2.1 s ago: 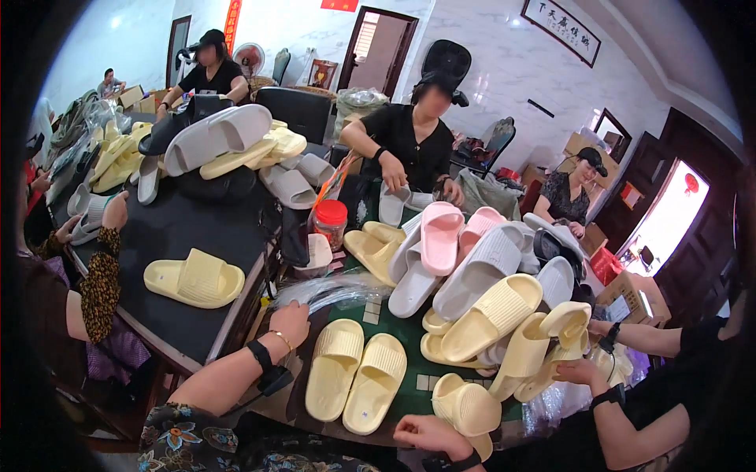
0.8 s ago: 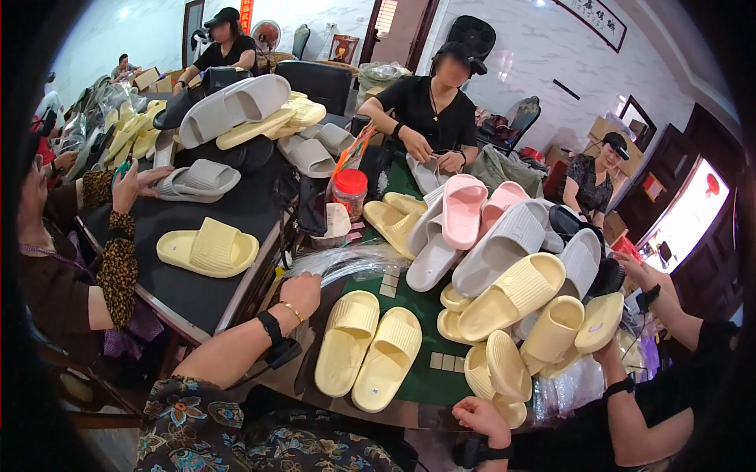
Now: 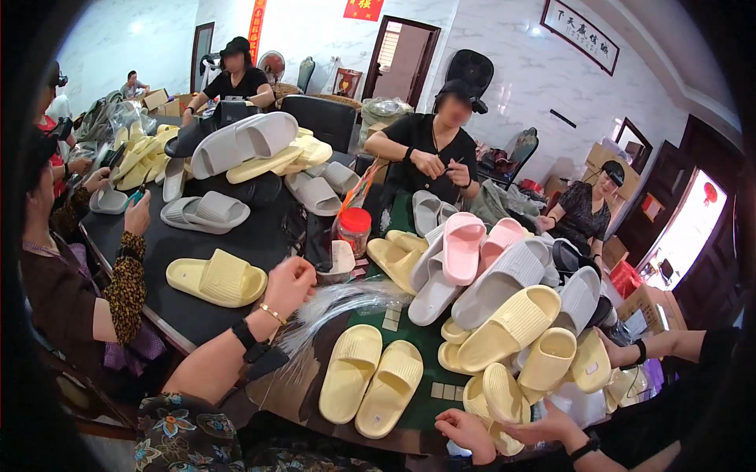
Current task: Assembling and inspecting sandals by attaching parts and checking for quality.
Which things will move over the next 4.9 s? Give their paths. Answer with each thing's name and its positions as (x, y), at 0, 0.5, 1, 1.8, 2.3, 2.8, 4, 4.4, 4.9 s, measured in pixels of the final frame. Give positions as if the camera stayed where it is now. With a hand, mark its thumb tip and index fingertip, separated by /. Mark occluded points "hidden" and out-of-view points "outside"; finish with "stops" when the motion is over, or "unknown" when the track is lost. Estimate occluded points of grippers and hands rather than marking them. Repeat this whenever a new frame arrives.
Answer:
thin clear plastic tie: hidden hidden (354, 408) (407, 388) (360, 417) (348, 431) hidden hidden hidden
left hand: (311, 272)/(312, 276) (306, 298)/(307, 296) (335, 423)/(339, 415) (306, 379)/(306, 378) (333, 421)/(331, 415) (315, 445)/(322, 438) (344, 323)/(339, 323) (348, 324)/(347, 320) (346, 321)/(349, 312)
right hand: (437, 425)/(438, 421) (429, 404)/(436, 388) (380, 421)/(378, 411) (390, 419)/(391, 399) (381, 415)/(384, 399) (360, 456)/(360, 447) (425, 349)/(430, 347) (420, 349)/(423, 350) (425, 339)/(426, 343)

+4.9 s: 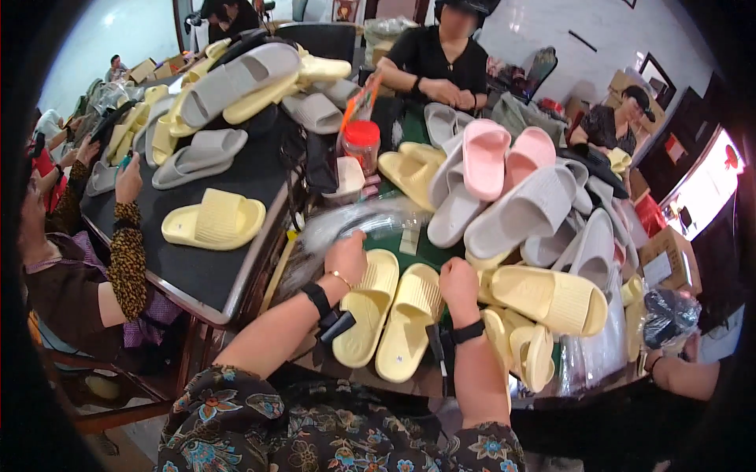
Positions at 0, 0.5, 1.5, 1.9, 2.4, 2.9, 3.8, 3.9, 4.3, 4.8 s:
thin clear plastic tie: hidden hidden (427, 262) (415, 261) (402, 258) (407, 260) (390, 267) stops
left hand: (359, 249)/(362, 240) (359, 250)/(361, 240) (420, 264)/(419, 262) (435, 281)/(433, 277) (400, 254)/(399, 251) (391, 258)/(393, 256) (385, 266)/(384, 261) (384, 266)/(383, 262) (387, 269)/(387, 266) (390, 265)/(390, 262)
right hand: (446, 265)/(448, 269) (429, 286)/(432, 285) (392, 323)/(400, 301) (385, 329)/(384, 315) (389, 328)/(393, 309) (423, 271)/(426, 274) (394, 271)/(393, 266) (394, 271)/(393, 268) (393, 272)/(395, 269) (397, 267)/(399, 265)

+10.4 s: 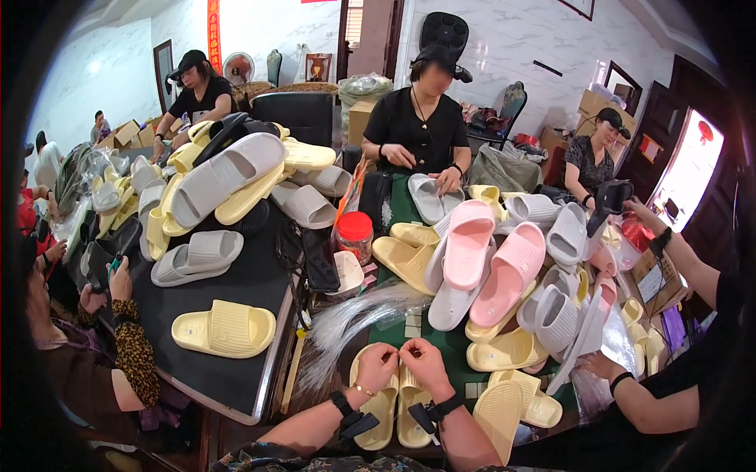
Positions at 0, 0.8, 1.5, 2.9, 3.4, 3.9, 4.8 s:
yellow slide sandal: (416, 401) (416, 401) (413, 372) hidden hidden hidden hidden
yellow slide sandal: (223, 329) (223, 329) (223, 329) (225, 328) (225, 330) (230, 332) (396, 364)
left hand: (397, 354)/(394, 351) (401, 348)/(400, 347) (316, 331)/(292, 300) (252, 322)/(231, 319) (253, 322)/(231, 320) (266, 334)/(242, 321) (389, 403)/(389, 377)
right hand: (402, 351)/(404, 350) (411, 343)/(412, 345) (432, 339)/(436, 331) (457, 355)/(466, 355) unknown

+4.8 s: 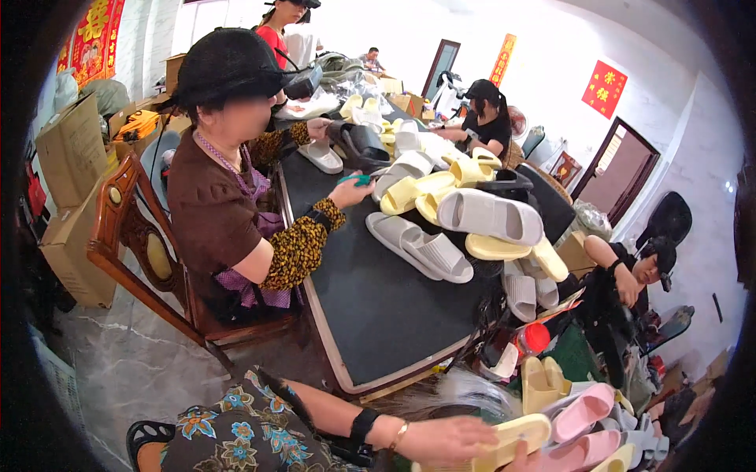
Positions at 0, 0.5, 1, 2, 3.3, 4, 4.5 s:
yellow slide sandal: (496, 446) (472, 450) (445, 349) (425, 324) (425, 324) (426, 320) (497, 451)
yellow slide sandal: (499, 248) (499, 248) (499, 248) (504, 246) (402, 373) (405, 360) (456, 444)
left hand: (457, 465)/(485, 450) (434, 410)/(446, 378) (418, 346)/(430, 325) (474, 247)/(473, 242) (375, 369)/(390, 331) (376, 361)/(389, 322) (436, 393)/(438, 324)
right hand: (522, 444)/(525, 436) (512, 448)/(520, 438) (493, 437)/(493, 430) (451, 447)/(451, 444) (435, 362)/(437, 346) (410, 343)/(419, 338) (474, 454)/(481, 459)

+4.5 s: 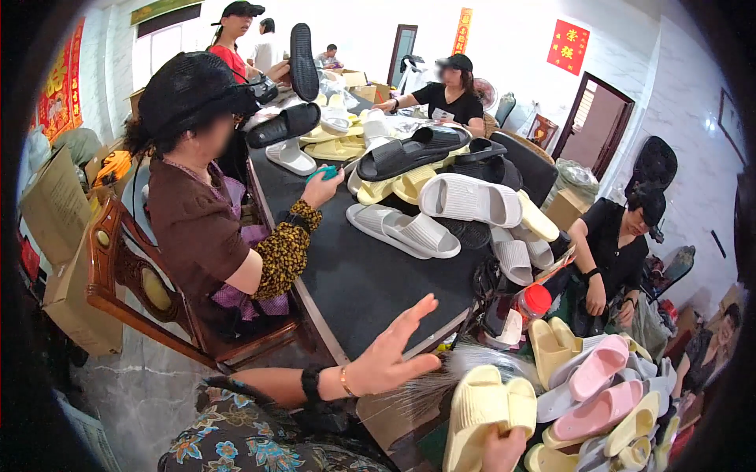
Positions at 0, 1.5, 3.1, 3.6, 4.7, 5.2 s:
yellow slide sandal: (517, 419) (478, 449) stops
yellow slide sandal: (475, 419) (449, 429) stops
thin clear plastic tie: hidden hidden (472, 364) (486, 345) (494, 389) (486, 394)
left hand: (439, 369)/(429, 301) (436, 418)/(461, 412) (468, 363)/(467, 364) (482, 341)/(482, 342) (449, 374)/(446, 374) (472, 382)/(472, 381)
right hand: (496, 426)/(504, 430) (464, 442)/(467, 446) (477, 451)/(484, 445) (496, 439)/(501, 434) (533, 411)/(530, 407) (492, 411)/(495, 406)

